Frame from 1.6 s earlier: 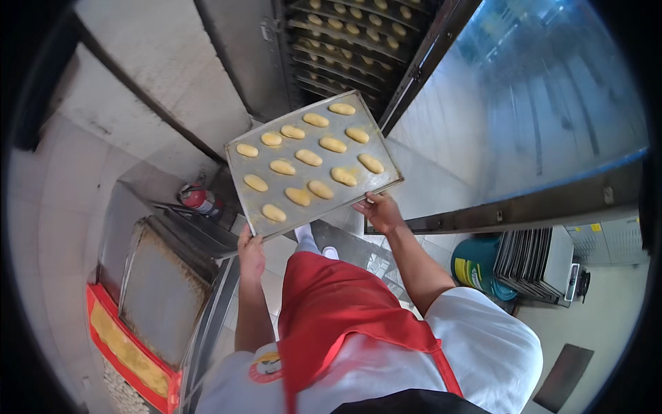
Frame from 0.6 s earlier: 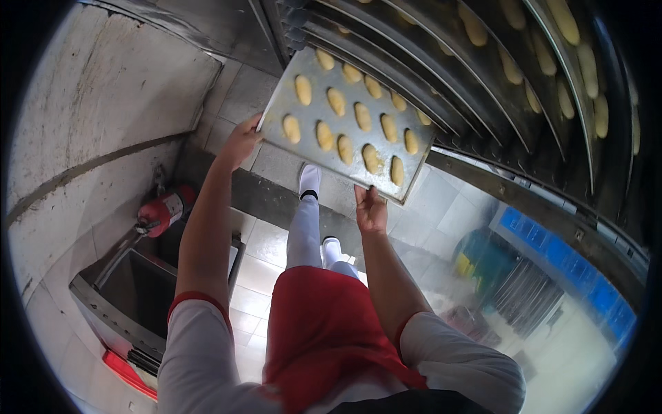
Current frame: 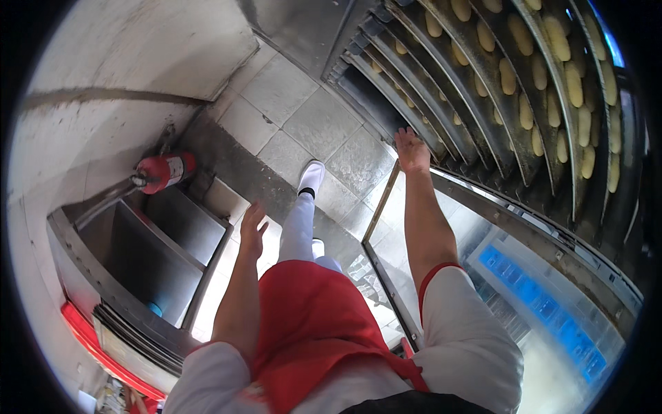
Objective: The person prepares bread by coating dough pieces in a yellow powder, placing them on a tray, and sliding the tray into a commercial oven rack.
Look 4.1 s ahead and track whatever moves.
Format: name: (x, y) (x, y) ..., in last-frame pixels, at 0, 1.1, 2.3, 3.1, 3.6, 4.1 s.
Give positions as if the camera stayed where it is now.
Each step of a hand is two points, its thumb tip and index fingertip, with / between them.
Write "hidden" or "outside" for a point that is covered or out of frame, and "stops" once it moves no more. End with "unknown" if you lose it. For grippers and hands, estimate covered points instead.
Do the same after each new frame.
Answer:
handful of coated dough pieces: hidden hidden hidden (133, 363) (135, 366) (120, 369)
handful of coated dough pieces: hidden hidden hidden (110, 350) (135, 358) (116, 366)
left hand: (258, 210)/(257, 201) (152, 390)/(146, 388) (89, 338)/(86, 324) (140, 371)/(133, 367) (137, 370)/(132, 369) (118, 374)/(114, 366)
right hand: (411, 133)/(413, 125) (159, 393)/(148, 386) (91, 334)/(89, 321) (114, 351)/(109, 341) (142, 360)/(136, 351) (118, 365)/(112, 353)

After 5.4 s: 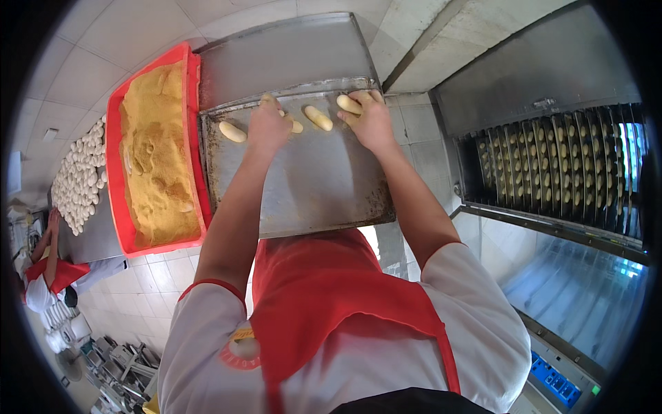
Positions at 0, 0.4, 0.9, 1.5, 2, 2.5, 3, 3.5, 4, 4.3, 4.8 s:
handful of coated dough pieces: (279, 114) (253, 125) (247, 128) (247, 128) (247, 128) (247, 128) (247, 128) (247, 128) hidden hidden hidden
handful of coated dough pieces: (352, 103) (315, 116) (318, 116) (318, 116) (318, 116) (318, 116) (318, 116) (318, 116) hidden hidden hidden
handful of coated dough pieces: hidden hidden hidden (135, 168) (124, 169) (126, 196) (168, 201) (229, 174) (254, 162) (262, 166) (265, 165)
handful of coated dough pieces: hidden hidden hidden hidden (151, 177) (196, 191) (221, 177) (299, 154) (352, 142) (361, 148) (361, 152)
left hand: (291, 117)/(276, 108) (268, 120)/(262, 116) (129, 175)/(129, 172) (137, 167)/(138, 167) (118, 161)/(126, 153) (121, 187)/(129, 179) (170, 198)/(172, 184) (231, 168)/(231, 158) (276, 156)/(269, 144) (265, 158)/(254, 148) (269, 158)/(268, 144)
right hand: (342, 113)/(351, 97) (318, 118)/(317, 101) (167, 172)/(170, 143) (167, 154)/(170, 136) (150, 183)/(154, 171) (196, 201)/(197, 191) (212, 174)/(221, 165) (286, 166)/(295, 145) (342, 152)/(347, 136) (357, 156)/(365, 142) (304, 177)/(301, 160)

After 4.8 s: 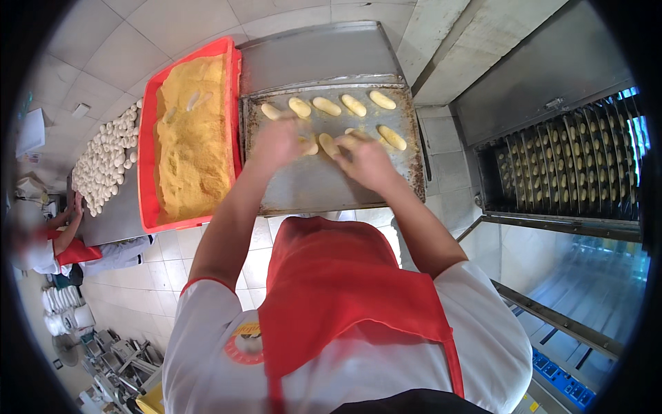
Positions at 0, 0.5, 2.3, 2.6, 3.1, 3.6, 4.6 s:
handful of coated dough pieces: (302, 146) (277, 152) (286, 150) stops
handful of coated dough pieces: hidden hidden hidden (207, 190) (164, 190) (173, 202) (320, 177)
handful of coated dough pieces: hidden hidden hidden (235, 156) (211, 161) (201, 137) (372, 160)
left hand: (307, 140)/(306, 127) (275, 161)/(275, 152) (175, 154)/(175, 142) (204, 193)/(203, 184) (162, 181)/(168, 174) (166, 196)/(171, 188) (333, 174)/(323, 167)
right hand: (340, 156)/(338, 140) (303, 154)/(303, 142) (199, 143)/(205, 122) (227, 170)/(235, 161) (213, 165)/(209, 156) (195, 146)/(200, 138) (365, 172)/(371, 154)

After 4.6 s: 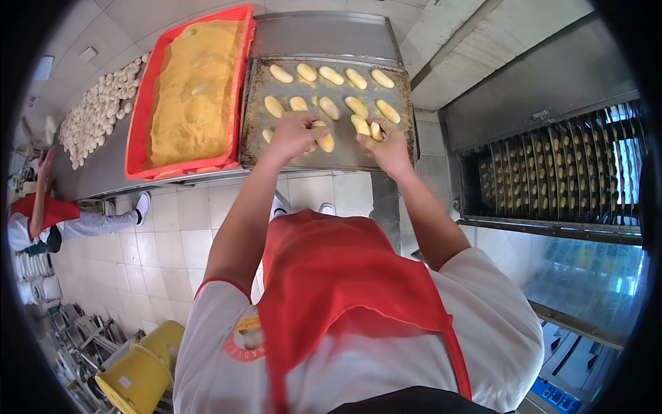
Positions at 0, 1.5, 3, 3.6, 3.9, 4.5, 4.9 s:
baking tray with rusty edges: (329, 114) (329, 114) (322, 118) (339, 123) (440, 152) (478, 189) (462, 187)
left hand: (331, 131)/(321, 128) (273, 113)/(268, 99) (224, 173)/(220, 168) (250, 177)/(252, 162) (350, 193)/(352, 170) (427, 176)/(430, 165) (429, 165)/(428, 157)
right hand: (359, 138)/(367, 124) (297, 119)/(301, 104) (398, 170)/(404, 159) (420, 160)/(415, 151) (501, 216)/(498, 206) (488, 241)/(489, 235) (465, 233)/(463, 229)

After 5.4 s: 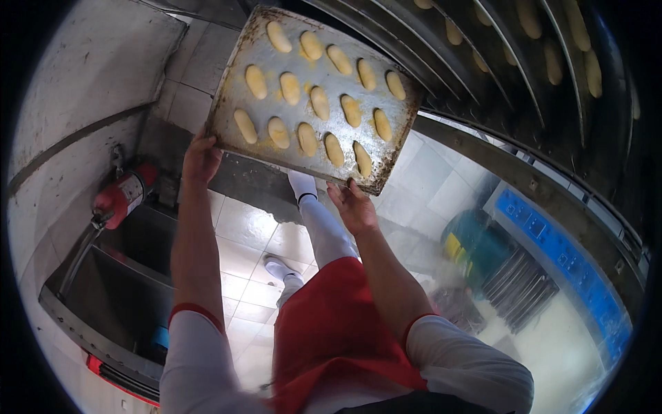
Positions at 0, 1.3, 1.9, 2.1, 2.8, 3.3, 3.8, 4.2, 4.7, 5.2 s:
left hand: (212, 137)/(218, 114) (270, 347)/(270, 339) (225, 393)/(222, 388) (190, 400)/(185, 396) (124, 373)/(116, 364) (121, 369)/(112, 358) (148, 384)/(140, 373) (161, 388)/(150, 381) (141, 372)/(135, 369) (166, 380)/(159, 378)
right hand: (354, 180)/(344, 175) (348, 183)/(347, 171) (199, 345)/(187, 341) (161, 387)/(150, 380) (124, 366)/(111, 358) (125, 360)/(112, 347) (145, 376)/(132, 364) (160, 381)/(146, 373) (152, 370)/(145, 363) (163, 374)/(156, 370)

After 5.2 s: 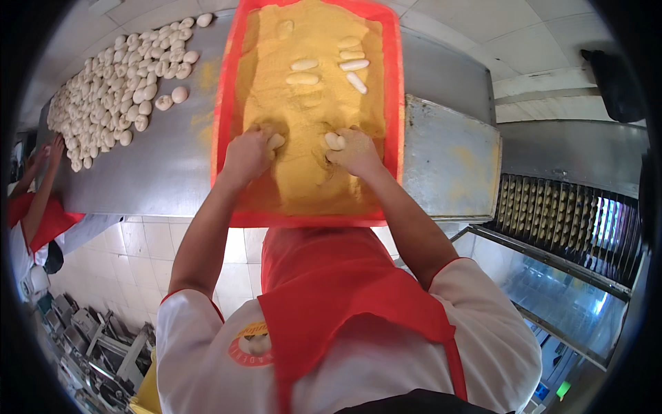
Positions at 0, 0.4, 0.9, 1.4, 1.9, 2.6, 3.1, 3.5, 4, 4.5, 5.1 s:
handful of coated dough pieces: (274, 142) (290, 137) (417, 114) (452, 131) (447, 128) hidden hidden hidden hidden hidden hidden
handful of coated dough pieces: (334, 143) (409, 142) (436, 121) (467, 130) (486, 137) stops
left hand: (273, 151)/(271, 135) (299, 123)/(300, 116) (422, 115)/(407, 105) (460, 131)/(443, 118) (444, 118)/(430, 108) (241, 178)/(241, 174) (224, 153)/(229, 150) (252, 143)/(247, 129) (288, 73)/(265, 60) (289, 109)/(281, 92) (298, 146)/(293, 130)
right hand: (331, 153)/(337, 139) (420, 141)/(406, 129) (442, 127)/(442, 119) (469, 137)/(470, 127) (483, 137)/(486, 130) (424, 125)/(429, 119) (429, 125)/(437, 122) (416, 118)/(423, 110) (336, 81)/(360, 64) (329, 123)/(335, 99) (313, 116)/(318, 106)

